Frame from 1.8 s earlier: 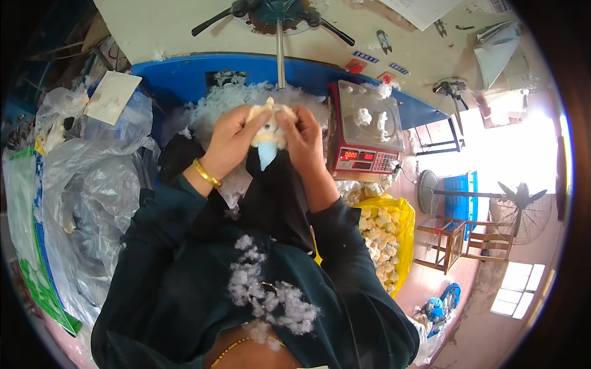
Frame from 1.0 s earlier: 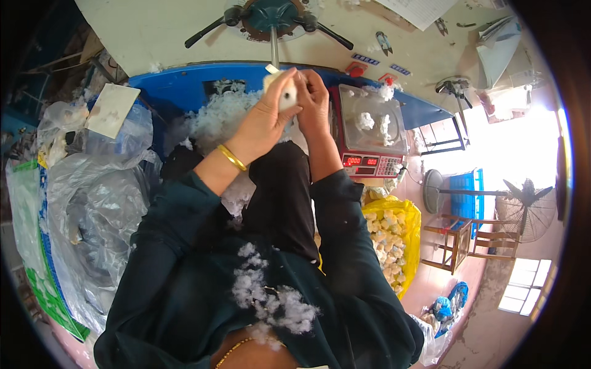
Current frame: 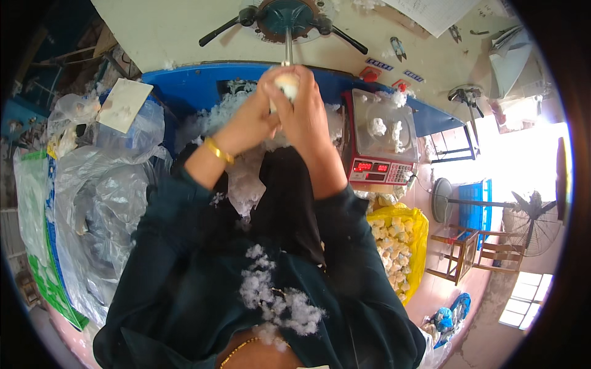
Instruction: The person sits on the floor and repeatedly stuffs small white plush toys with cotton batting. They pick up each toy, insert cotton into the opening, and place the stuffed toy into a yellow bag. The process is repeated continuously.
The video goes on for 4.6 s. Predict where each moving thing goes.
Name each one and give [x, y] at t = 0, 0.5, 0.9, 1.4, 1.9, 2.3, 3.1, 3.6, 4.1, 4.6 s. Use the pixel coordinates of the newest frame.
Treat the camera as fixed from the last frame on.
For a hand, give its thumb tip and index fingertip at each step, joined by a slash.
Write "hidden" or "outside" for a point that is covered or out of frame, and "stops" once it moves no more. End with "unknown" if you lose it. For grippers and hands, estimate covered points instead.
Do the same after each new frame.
cream plush toy with blue tag: [285, 89] [309, 114] hidden hidden hidden hidden hidden hidden hidden hidden
cream plush toy with blue tag: hidden hidden hidden hidden [89, 200] [167, 170] [262, 152] [280, 145] [289, 65] [287, 82]
left hand: [287, 119]/[290, 78] [290, 141]/[303, 105] [104, 193]/[106, 193] [63, 187]/[59, 189] [89, 202]/[92, 203] [170, 191]/[168, 185] [249, 146]/[251, 136] [271, 133]/[279, 125] [278, 58]/[283, 56] [294, 89]/[286, 66]
right hand: [267, 97]/[296, 73] [297, 117]/[310, 91] [388, 192]/[397, 180] [393, 215]/[401, 207] [349, 176]/[351, 163] [183, 175]/[182, 162] [317, 137]/[320, 131] [287, 139]/[290, 129] [299, 50]/[293, 56] [299, 66]/[298, 76]

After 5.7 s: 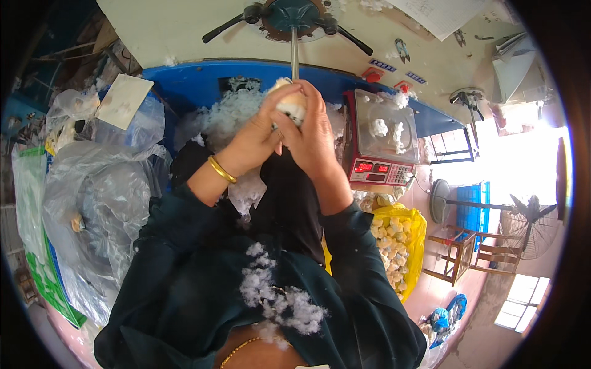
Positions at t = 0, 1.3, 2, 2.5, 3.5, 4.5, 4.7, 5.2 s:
cream plush toy with blue tag: [78, 222] [79, 218] [202, 156] [291, 66] [284, 93] [305, 107] [359, 145] hidden
large clear plastic bag: [97, 212] [97, 212] [97, 212] [97, 212] [97, 212] [97, 212] [97, 212] [93, 200]
left hand: [293, 123]/[298, 85] [83, 218]/[79, 218] [193, 151]/[200, 144] [282, 61]/[278, 71] [292, 110]/[288, 68] [300, 138]/[304, 97] [166, 151]/[165, 150] [47, 167]/[39, 161]
right hand: [274, 113]/[302, 82] [394, 208]/[399, 203] [207, 150]/[212, 142] [300, 51]/[300, 62] [305, 76]/[302, 81] [310, 118]/[320, 93] [362, 157]/[370, 140] [397, 196]/[409, 181]

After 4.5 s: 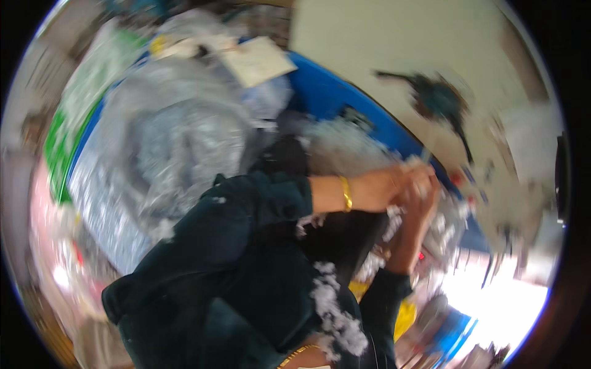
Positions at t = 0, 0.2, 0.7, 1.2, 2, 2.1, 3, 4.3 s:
cream plush toy with blue tag: [418, 177] [423, 223] hidden hidden hidden hidden hidden hidden
cream plush toy with blue tag: hidden hidden hidden [147, 115] [393, 195] [407, 169] [413, 146] [417, 154]
large clear plastic bag: [168, 140] [168, 140] [168, 123] [174, 137] stops
left hand: [399, 196]/[421, 169] [284, 135]/[282, 133] [138, 62]/[133, 51] [151, 105]/[148, 112] [401, 176]/[399, 184] [410, 153]/[409, 161] [418, 157]/[419, 132] [404, 176]/[424, 150]
right hand: [409, 185]/[424, 170] [417, 234]/[429, 224] [417, 279]/[432, 273] [412, 243]/[420, 231] [406, 182]/[403, 187] [419, 163]/[415, 172] [424, 134]/[420, 141] [410, 157]/[427, 145]

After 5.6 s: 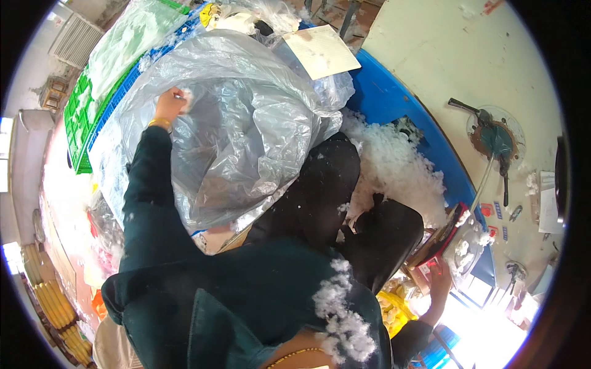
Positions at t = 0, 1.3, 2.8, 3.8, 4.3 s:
cream plush toy with blue tag: [185, 99] [463, 179] [461, 204] hidden hidden
large clear plastic bag: [231, 129] [231, 129] [231, 129] [238, 91] [434, 293]
left hand: [183, 102]/[182, 96] [468, 170]/[463, 168] [450, 218]/[469, 195] [242, 124]/[230, 97] [389, 249]/[396, 237]
right hand: [431, 266]/[435, 258] [478, 169]/[472, 173] [453, 204]/[474, 193] [389, 311]/[401, 313] [382, 274]/[425, 270]

